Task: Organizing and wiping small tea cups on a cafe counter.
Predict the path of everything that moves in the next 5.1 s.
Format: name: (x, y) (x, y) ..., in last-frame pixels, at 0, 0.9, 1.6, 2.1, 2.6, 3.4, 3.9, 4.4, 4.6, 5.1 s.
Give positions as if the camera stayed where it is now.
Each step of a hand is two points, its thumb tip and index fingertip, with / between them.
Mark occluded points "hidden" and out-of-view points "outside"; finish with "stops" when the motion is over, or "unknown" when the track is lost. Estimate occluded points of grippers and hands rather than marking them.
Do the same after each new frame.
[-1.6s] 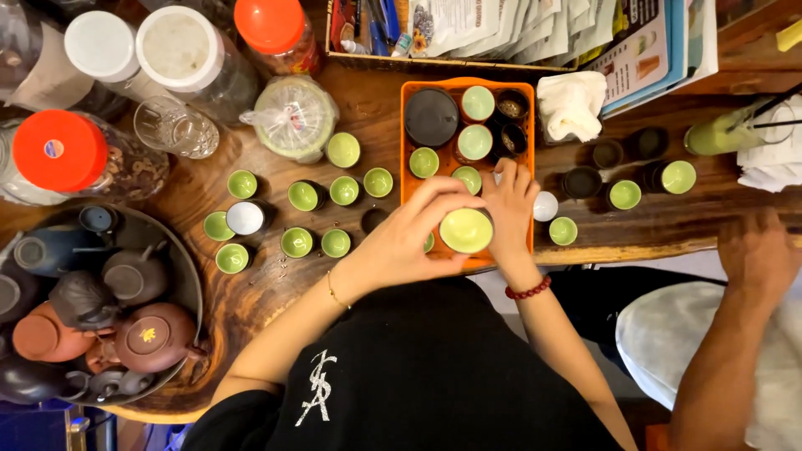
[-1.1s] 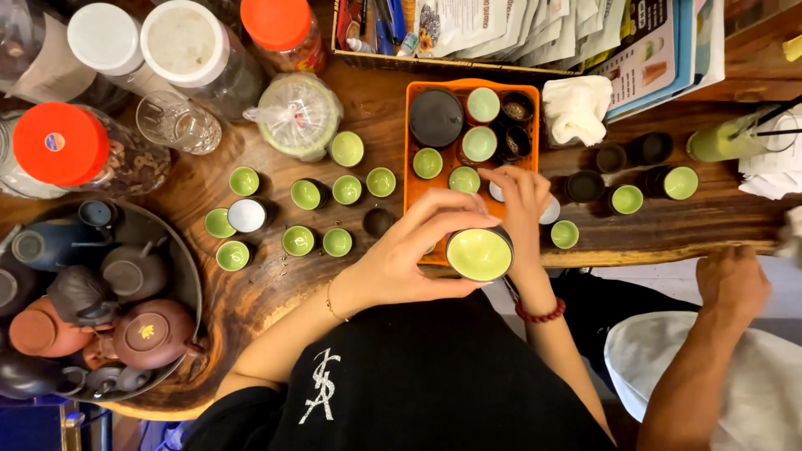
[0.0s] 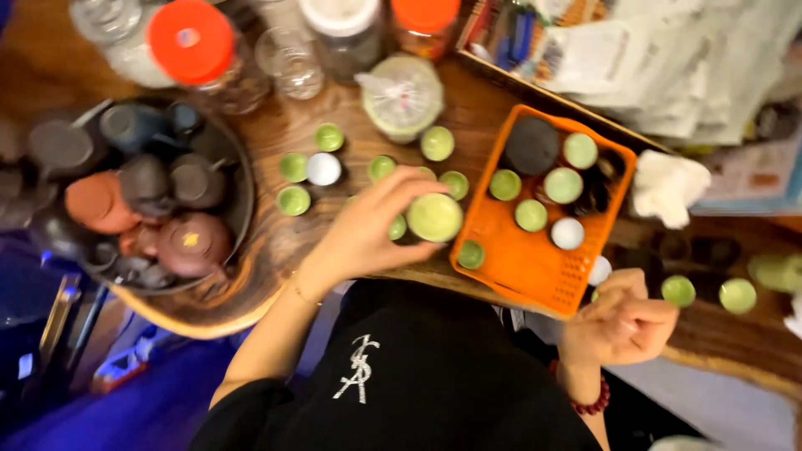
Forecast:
pale green tea cup: (434, 217) (326, 206) (329, 204) (329, 204) (329, 204) (329, 204) hidden hidden hidden hidden
green tea cup with dark outside: (471, 254) (471, 254) (543, 235) (594, 265) (547, 235) (308, 199) (336, 202) stops
dark brown tea cup: (438, 217) (438, 217) (438, 217) (438, 217) (438, 217) (438, 217) (429, 212) (477, 216) (485, 235) (455, 233)
left hand: (436, 248)/(445, 189) (325, 229)/(322, 188) (516, 244)/(527, 200) (562, 247)/(590, 236) (523, 230)/(549, 208) (299, 194)/(299, 187) (322, 189)/(310, 172) (453, 197)/(477, 197) (472, 223)/(490, 209) (441, 220)/(466, 215)
right hand: (616, 310)/(626, 312) (562, 226)/(569, 227) (551, 236)/(563, 226) (637, 276)/(646, 255) (536, 260)/(577, 221) (462, 215)/(466, 195) (422, 233)/(439, 193) (457, 237)/(485, 190) (474, 247)/(501, 197) (483, 197)/(519, 173)

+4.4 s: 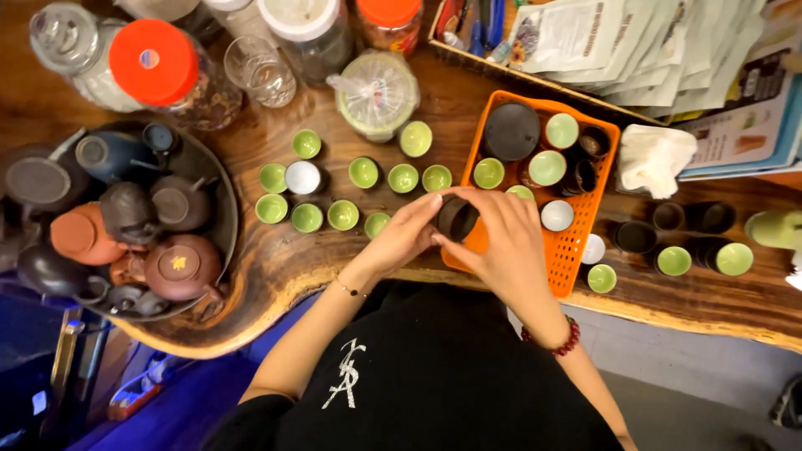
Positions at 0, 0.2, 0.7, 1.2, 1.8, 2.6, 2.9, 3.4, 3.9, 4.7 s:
dark brown tea cup: (456, 218) (466, 236) (438, 237) (453, 218) (487, 223) (496, 228) (504, 229) (482, 198) (487, 187) hidden
dark brown tea cup: hidden hidden hidden hidden (471, 215) (481, 213) (480, 221) (441, 201) (456, 213) (486, 184)
green tea cup with dark outside: (489, 173) (489, 173) (483, 174) (469, 240) stops
left hand: (432, 201)/(456, 197) (454, 224)/(471, 208) (422, 226)/(446, 217) (431, 213)/(451, 193) (472, 231)/(478, 197) (463, 216)/(502, 198) (468, 216)/(500, 205) (425, 191)/(444, 179) (442, 210)/(450, 188) (479, 233)/(477, 191)
right hand: (437, 242)/(458, 193) (455, 251)/(474, 198) (465, 196)/(497, 168) (460, 260)/(473, 224) (479, 249)/(490, 197) (486, 251)/(506, 199) (486, 255)/(505, 203) (480, 214)/(489, 185) (482, 203)/(495, 190) (490, 185)/(501, 175)

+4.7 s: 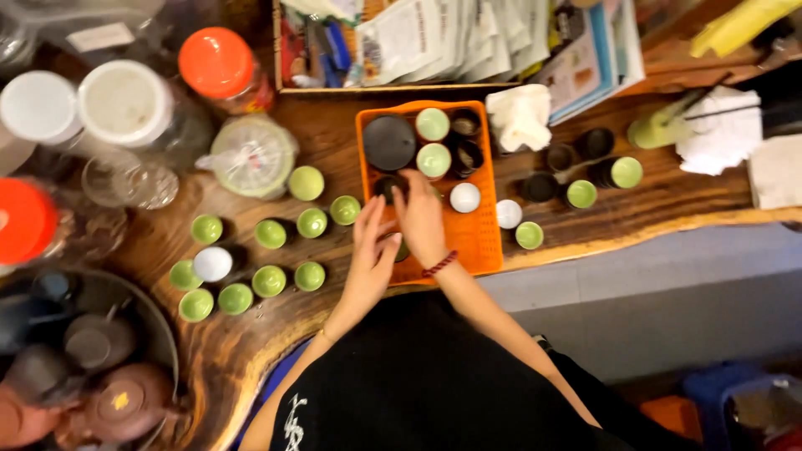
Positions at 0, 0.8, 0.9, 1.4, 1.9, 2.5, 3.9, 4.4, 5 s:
dark brown tea cup: (390, 189) (391, 182) (391, 182) (390, 181) (389, 179) (371, 178) (380, 171) stops
black tea cup: (540, 188) (556, 182) (534, 180) (393, 177) (443, 178) (396, 179) hidden hidden hidden
small brown tea cup: (559, 158) (559, 158) (559, 158) (559, 158) (559, 158) (559, 158) (549, 163) (444, 212) (485, 201)
left hand: (400, 237)/(384, 198) (387, 224)/(378, 193) (380, 225)/(370, 195) (379, 229)/(369, 200) (397, 198)/(378, 162) (379, 196)/(358, 155) (409, 208)/(410, 193) (392, 216)/(393, 212) (430, 205)/(422, 183)
right hand: (398, 187)/(405, 173) (527, 190)/(568, 171) (509, 186)/(550, 163) (385, 194)/(402, 156) (428, 193)/(458, 152) (383, 203)/(397, 160) (533, 174)/(565, 147) (432, 230)/(451, 195) (472, 216)/(497, 187)

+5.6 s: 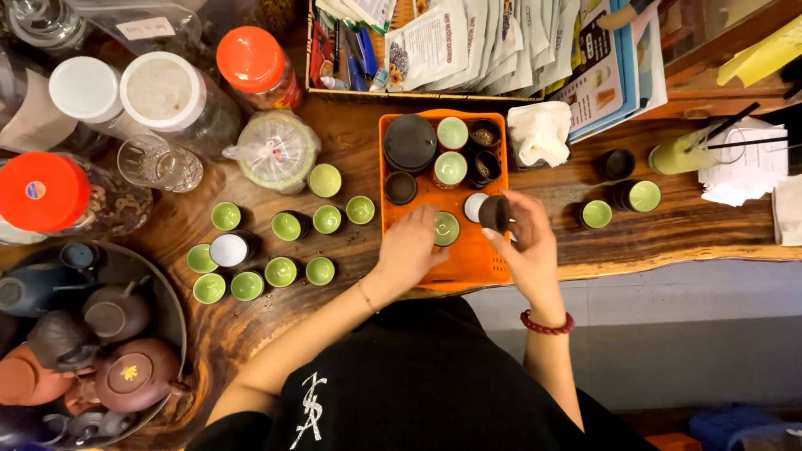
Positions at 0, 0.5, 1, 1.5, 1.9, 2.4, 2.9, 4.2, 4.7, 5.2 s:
small brown tea cup: (495, 214) (495, 201) (429, 198) (427, 200) (427, 200) (427, 200) (427, 200) hidden hidden hidden
black tea cup: (615, 164) (615, 164) (615, 164) (615, 164) (615, 158) (608, 174) (492, 231) hidden hidden hidden
light green tea cup with dark outside: (444, 228) (406, 222) (384, 222) (392, 224) (410, 229) (433, 244) (413, 238) (396, 230) stops
left hand: (441, 255)/(432, 211) (420, 244)/(401, 204) (401, 244)/(380, 205) (408, 247)/(387, 207) (420, 250)/(406, 211) (423, 255)/(412, 214) (403, 239)/(388, 207) (389, 234)/(377, 195) stops
right hand: (487, 233)/(505, 194) (494, 228)/(500, 215) (426, 219)/(432, 209) (435, 217)/(437, 203) (604, 172)/(641, 138) (583, 187)/(612, 156) (463, 245)/(481, 201) (435, 218)/(433, 198) (427, 203)/(422, 186) (426, 203)/(424, 189)

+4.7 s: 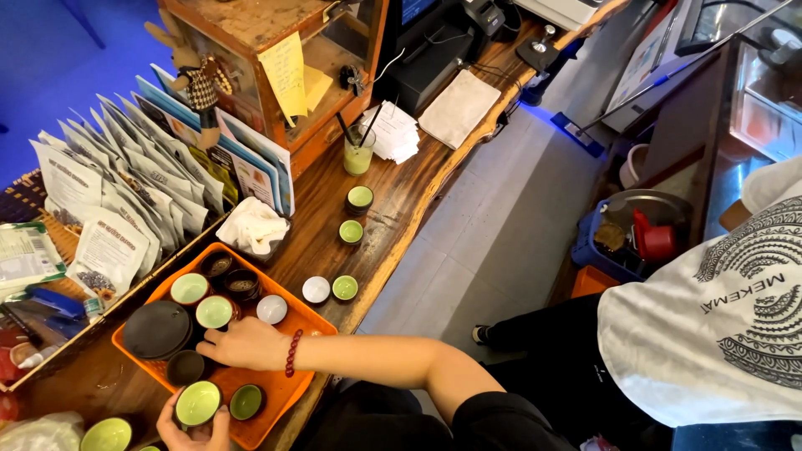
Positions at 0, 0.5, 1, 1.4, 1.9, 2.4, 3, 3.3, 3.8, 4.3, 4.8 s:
light green tea cup with dark outside: (198, 405) (200, 405) (199, 405) (198, 406) (211, 400) (194, 414) (199, 408) (226, 380) (266, 351) (276, 349) (281, 350)
left hand: (224, 404)/(180, 395) (224, 406)/(182, 397) (222, 406)/(179, 396) (222, 408)/(178, 397) (236, 404)/(194, 393) (222, 413)/(179, 406) (226, 410)/(180, 402) (250, 384)/(206, 372) (286, 363)/(253, 339) (291, 362)/(262, 336) (292, 367)/(266, 337)
right hand: (225, 353)/(207, 347) (224, 354)/(211, 347) (229, 352)/(209, 347) (231, 350)/(202, 347) (242, 358)/(210, 348) (226, 366)/(218, 343) (262, 355)/(261, 330) (273, 347)/(259, 325) (281, 314)/(275, 296) (279, 310)/(273, 294) (281, 325)/(271, 293)

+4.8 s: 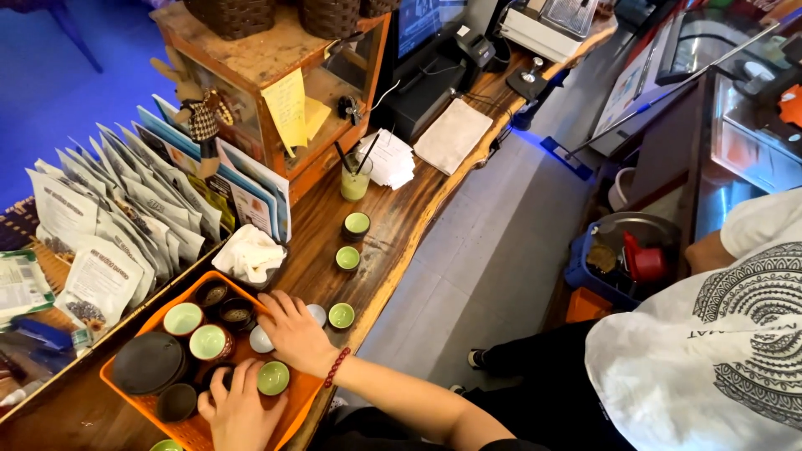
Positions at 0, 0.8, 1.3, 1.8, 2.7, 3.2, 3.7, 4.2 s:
light green tea cup with dark outside: (272, 377) (269, 378) (269, 378) (196, 396) (156, 423) (227, 362) (239, 346) (235, 394)
white tea cup with dark outside: (261, 338) (261, 338) (261, 338) (249, 342) (215, 352) (231, 341) (231, 344) (214, 357)
left hand: (284, 395)/(257, 363) (279, 397)/(256, 360) (281, 392)/(256, 367) (232, 399)/(184, 379) (199, 425)/(144, 402) (225, 365)/(215, 351) (229, 353)/(233, 330) (229, 401)/(226, 379)
right hand: (273, 351)/(264, 318) (271, 358)/(263, 320) (270, 356)/(263, 317) (269, 342)/(248, 316) (237, 369)/(211, 326) (249, 353)/(232, 319) (256, 356)/(244, 320) (241, 363)/(236, 332)

